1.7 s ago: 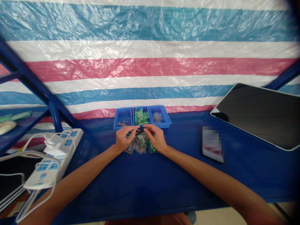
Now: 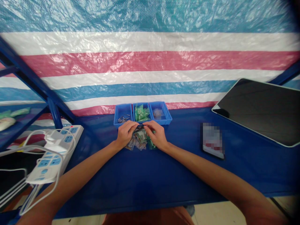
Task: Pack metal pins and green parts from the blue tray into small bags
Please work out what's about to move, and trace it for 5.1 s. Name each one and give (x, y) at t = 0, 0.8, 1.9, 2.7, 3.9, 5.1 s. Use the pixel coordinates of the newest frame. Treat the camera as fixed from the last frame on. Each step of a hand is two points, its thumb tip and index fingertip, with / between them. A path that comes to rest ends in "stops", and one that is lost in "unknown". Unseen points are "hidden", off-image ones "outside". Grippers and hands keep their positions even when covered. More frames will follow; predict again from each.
right hand: (146, 127)/(143, 125) (144, 128)/(143, 129) (145, 127)/(144, 129) (145, 128)/(144, 130) (146, 128)/(144, 131) (145, 128)/(143, 128)

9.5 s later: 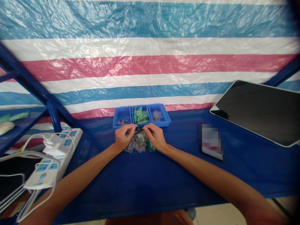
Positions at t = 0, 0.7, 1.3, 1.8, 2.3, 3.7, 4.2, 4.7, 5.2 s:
small metal pin: (138, 127) (126, 119) hidden hidden hidden hidden hidden hidden hidden
left hand: (134, 129)/(135, 127) (126, 120)/(126, 119) (131, 126)/(132, 126) (127, 126)/(129, 124) (124, 126)/(127, 125) (136, 129)/(135, 125) (137, 131)/(136, 125) (141, 134)/(142, 125) (138, 131)/(139, 128)
right hand: (146, 129)/(143, 131) (145, 129)/(143, 131) (142, 134)/(141, 134) (135, 146)/(133, 143) (135, 145)/(130, 139) (144, 130)/(142, 127) (145, 129)/(144, 125) (147, 128)/(145, 126) (146, 130)/(143, 128)

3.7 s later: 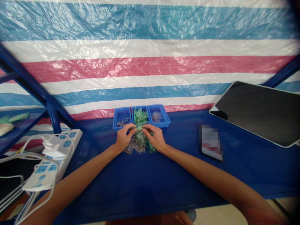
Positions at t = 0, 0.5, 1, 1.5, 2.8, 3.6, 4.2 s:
left hand: (136, 130)/(135, 126) (137, 132)/(136, 126) (141, 135)/(142, 126) (138, 132)/(139, 129) (139, 132)/(138, 128) (137, 132)/(138, 132) (136, 130)/(134, 126)

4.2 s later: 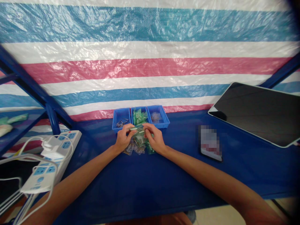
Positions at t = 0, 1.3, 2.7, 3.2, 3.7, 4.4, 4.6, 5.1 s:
small bag of green parts: (138, 128) (139, 128) (140, 117) stops
right hand: (147, 131)/(142, 126) (145, 131)/(141, 127) (145, 119)/(142, 119) (144, 119)/(141, 119) (140, 144)/(137, 139) (139, 147)/(138, 144) stops

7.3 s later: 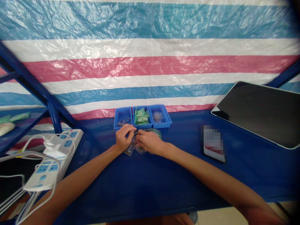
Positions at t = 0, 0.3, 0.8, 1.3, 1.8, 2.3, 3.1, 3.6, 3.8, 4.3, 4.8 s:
small metal pin: hidden (137, 132) (141, 128) (142, 127) (142, 129) stops
left hand: (133, 130)/(136, 130) (131, 129)/(134, 126) (134, 128)/(135, 125) (136, 130)/(137, 126) (138, 130)/(138, 129) (136, 130)/(137, 130) (138, 130)/(138, 129) stops
right hand: (138, 145)/(137, 142) (138, 134)/(140, 133) (147, 128)/(144, 128) (147, 127)/(147, 132) (147, 129)/(145, 130) stops

